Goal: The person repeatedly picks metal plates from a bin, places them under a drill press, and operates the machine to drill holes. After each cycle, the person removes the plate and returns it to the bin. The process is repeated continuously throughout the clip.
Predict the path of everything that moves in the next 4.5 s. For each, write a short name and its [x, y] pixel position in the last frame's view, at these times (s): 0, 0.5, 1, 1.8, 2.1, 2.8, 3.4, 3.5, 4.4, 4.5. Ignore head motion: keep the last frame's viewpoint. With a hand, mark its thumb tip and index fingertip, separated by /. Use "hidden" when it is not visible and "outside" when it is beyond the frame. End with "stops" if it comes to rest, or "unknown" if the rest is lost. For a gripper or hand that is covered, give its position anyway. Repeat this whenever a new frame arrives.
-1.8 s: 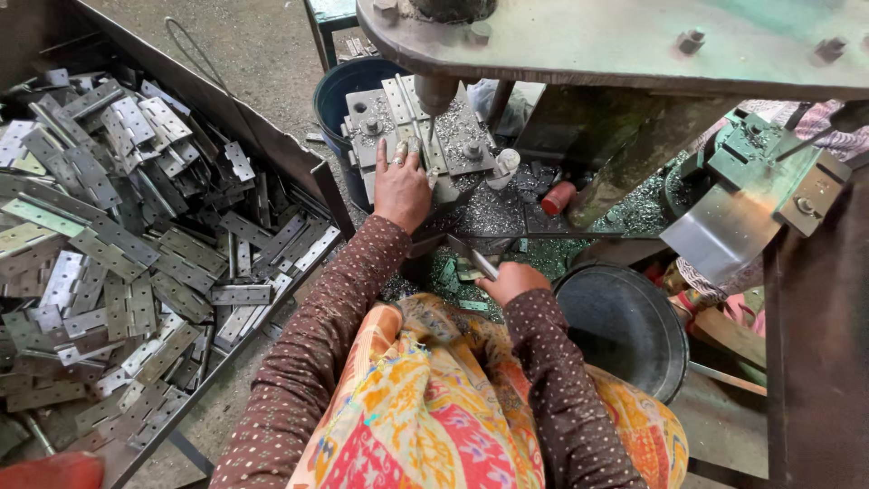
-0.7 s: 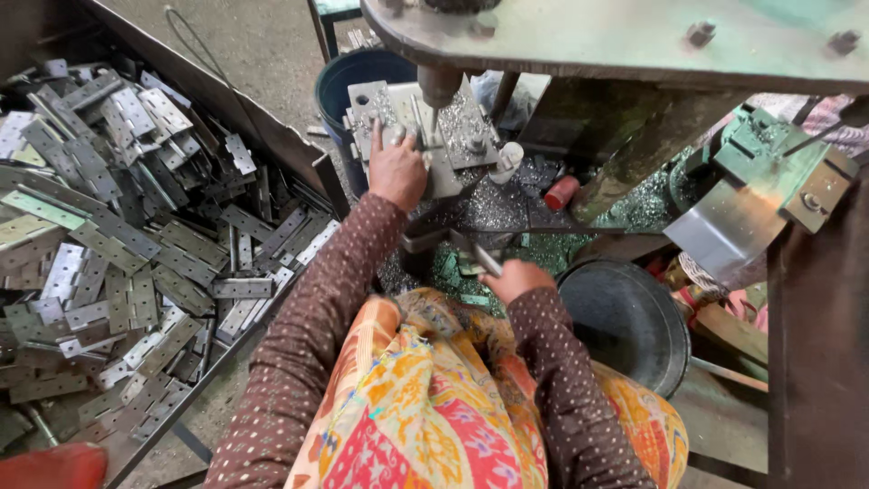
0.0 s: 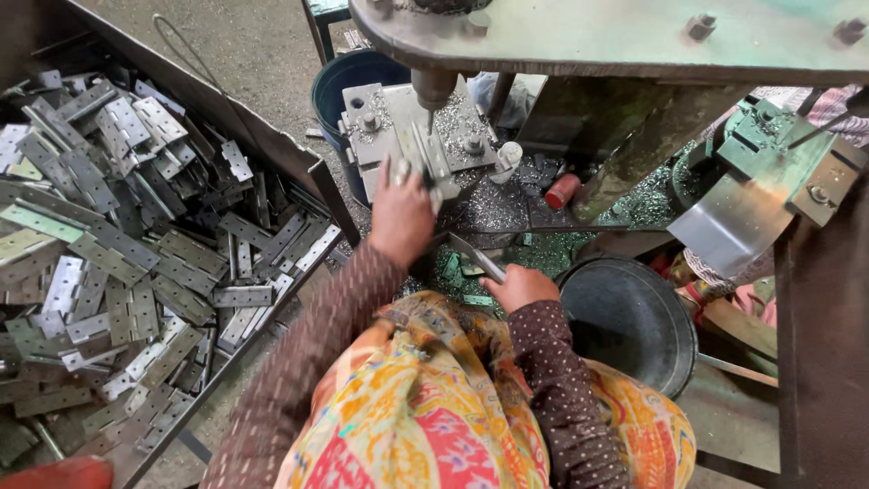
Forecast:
steel hinge plate 2: [421, 153] [426, 154] [406, 171] [418, 153] [421, 157] [419, 140] [414, 130] [415, 132] [407, 113] [407, 113]
left hand: [432, 202]/[419, 198] [431, 182]/[423, 181] [390, 190]/[375, 159] [425, 188]/[413, 170] [426, 195]/[415, 178] [428, 171]/[415, 169] [421, 170]/[415, 172] [419, 173]/[413, 170] [391, 202]/[379, 191] [340, 214]/[320, 199]
right hand: [483, 282]/[510, 285] [481, 280]/[509, 285] [481, 282]/[507, 286] [477, 295]/[494, 297] [484, 289]/[502, 292] [481, 287]/[499, 289] [482, 288]/[498, 286] [478, 293]/[496, 292] [490, 283]/[510, 292] [487, 280]/[514, 286]

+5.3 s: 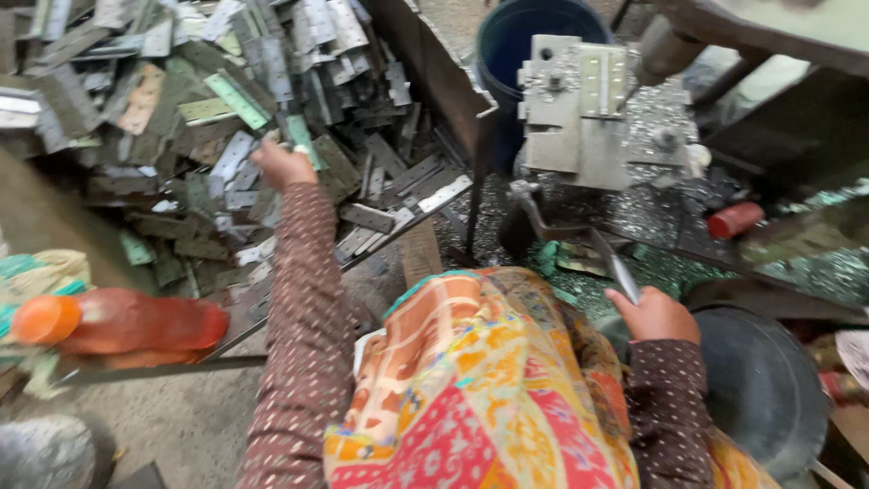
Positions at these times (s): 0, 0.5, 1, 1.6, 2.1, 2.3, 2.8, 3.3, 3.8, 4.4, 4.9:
metal drill press lever: [612, 264] [604, 268] [601, 263] [591, 263] [582, 272] [580, 272] [585, 274] [588, 266] [597, 255] [598, 263] [606, 265]
steel hinge plate 2: [603, 82] [603, 82] [603, 82] [604, 63] [598, 71] [598, 71] [605, 58] hidden hidden hidden hidden
steel hinge plate 3: [295, 141] [546, 120] [632, 170] [625, 138] [629, 139] [629, 144] [628, 126] [628, 105] [627, 95] [635, 145] [668, 199]
left hand: [289, 151]/[268, 140] [510, 147]/[528, 122] [598, 220]/[571, 174] [582, 174]/[578, 157] [581, 172]/[581, 143] [580, 180]/[575, 159] [583, 160]/[573, 153] [576, 137]/[570, 138] [580, 132]/[569, 140] [588, 186]/[573, 181] [615, 200]/[594, 180]
right hand: [609, 289]/[634, 312] [600, 296]/[629, 313] [598, 296]/[620, 310] [587, 299]/[607, 312] [582, 302]/[597, 305] [581, 301]/[596, 309] [583, 298]/[598, 304] [589, 297]/[603, 307] [601, 293]/[619, 302] stops

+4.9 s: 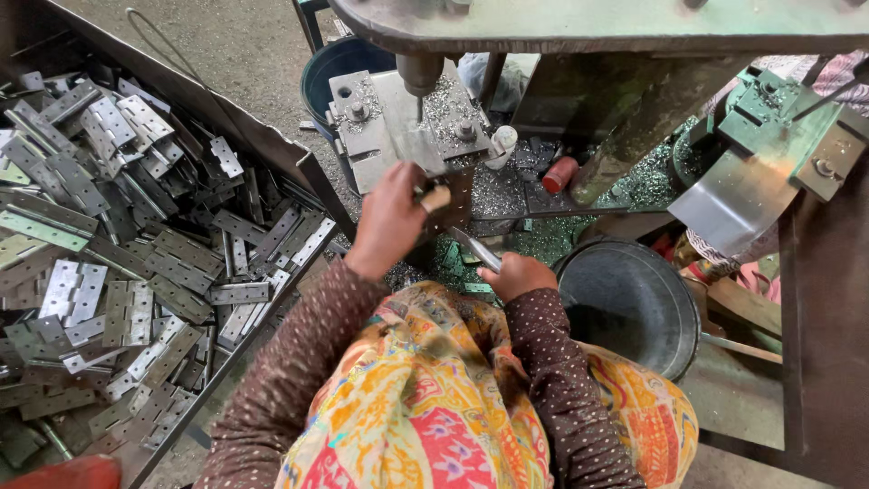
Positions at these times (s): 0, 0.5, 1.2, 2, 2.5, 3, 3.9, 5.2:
steel hinge plate 3: [424, 187] [402, 151] [403, 156] [414, 153] [410, 126] [411, 117] [400, 122] [401, 102]
steel hinge plate 4: [128, 312] [128, 312] [128, 312] [128, 312] [128, 312] [128, 312] [128, 312] [88, 311]
left hand: [442, 194]/[420, 183] [404, 169]/[400, 144] [407, 195]/[387, 163] [419, 181]/[409, 155] [413, 170]/[407, 164] [409, 153]/[405, 151] [405, 172]/[402, 166] [155, 298]/[101, 287]

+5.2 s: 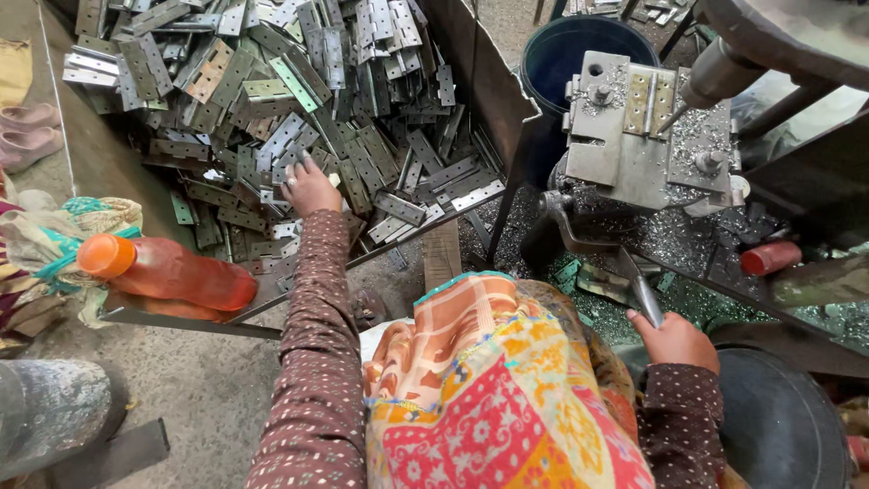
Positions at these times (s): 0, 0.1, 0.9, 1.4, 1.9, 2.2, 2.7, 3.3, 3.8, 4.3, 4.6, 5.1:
metal drill press lever: [635, 280] [639, 283] [632, 291] [635, 290] [625, 289] [623, 294] [615, 300] [611, 303] [622, 287] [631, 279] [619, 290] [635, 288]
steel hinge plate 4: [292, 167] [290, 167] [486, 106] [665, 171] [663, 169] [673, 170] [672, 172] [663, 158] [668, 131] [673, 120] [677, 108] [680, 199]
left hand: [331, 181]/[303, 152] [320, 182]/[299, 150] [470, 125]/[474, 105] [633, 219]/[615, 161] [622, 197]/[610, 189] [633, 196]/[612, 192] [620, 198]/[614, 193] [624, 189]/[603, 188] [624, 158]/[609, 165] [635, 157]/[622, 154] [622, 152]/[613, 160] [623, 225]/[623, 205]
right hand: [632, 313]/[660, 335] [633, 312]/[657, 337] [626, 320]/[647, 341] [626, 321]/[648, 338] [621, 322]/[640, 336] [617, 327]/[633, 339] [609, 328]/[622, 339] [606, 330]/[620, 338] [620, 323]/[630, 340] [623, 312]/[648, 329] [612, 323]/[624, 330] [630, 316]/[655, 337]

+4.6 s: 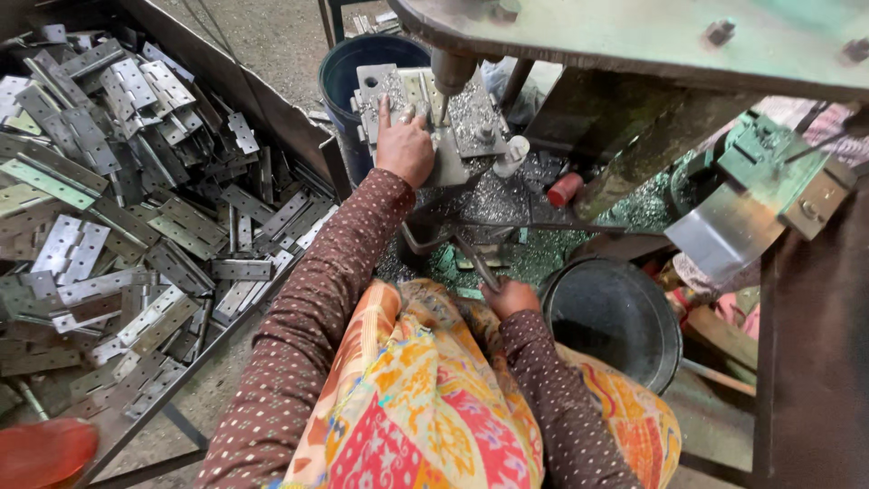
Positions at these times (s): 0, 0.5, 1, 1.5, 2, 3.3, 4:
steel hinge plate 4: [425, 101] [443, 174] [446, 134] [429, 158] [433, 165] [435, 160] [432, 135]
left hand: [419, 146]/[417, 154] [439, 208]/[433, 191] [442, 157]/[436, 152] [423, 189]/[410, 158] [454, 201]/[428, 198] [440, 185]/[425, 187] [439, 174]/[420, 181]

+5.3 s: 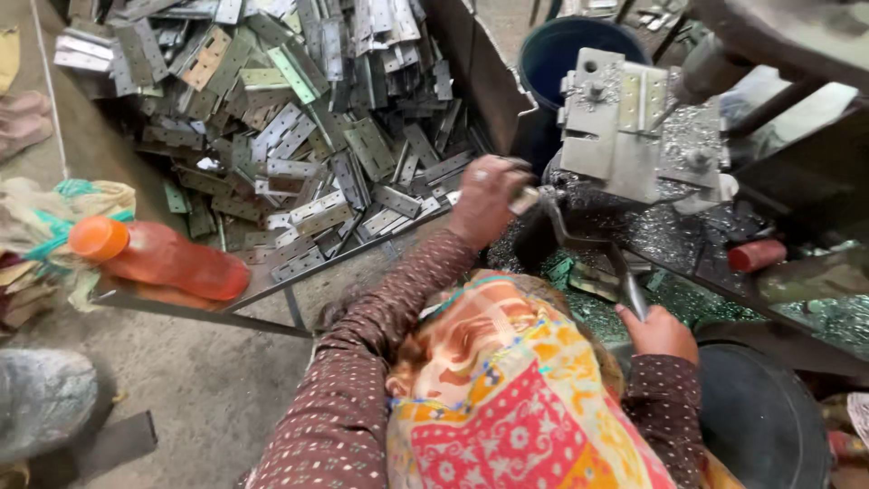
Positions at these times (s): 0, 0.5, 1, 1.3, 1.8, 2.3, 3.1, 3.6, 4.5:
metal drill press lever: [626, 277] [623, 281] [620, 288] [621, 288] [625, 281] [604, 290] [622, 284] [604, 292] [619, 294]
steel hinge plate 5: hidden [342, 178] [532, 106] [612, 163] [621, 176] [630, 158] [628, 144] [624, 137] [629, 190]
left hand: [524, 200]/[524, 177] [359, 199]/[338, 178] [518, 146]/[525, 124] [616, 188]/[606, 130] [633, 213]/[606, 191] [613, 196]/[613, 172] [604, 180]/[599, 180] [609, 174]/[600, 171] [612, 229]/[612, 212]
right hand: [621, 310]/[643, 327] [618, 314]/[642, 332] [614, 319]/[639, 337] [614, 317]/[639, 333] [619, 311]/[642, 321] [600, 320]/[617, 327] [617, 319]/[633, 330] [606, 323]/[617, 334] [615, 321]/[637, 337]

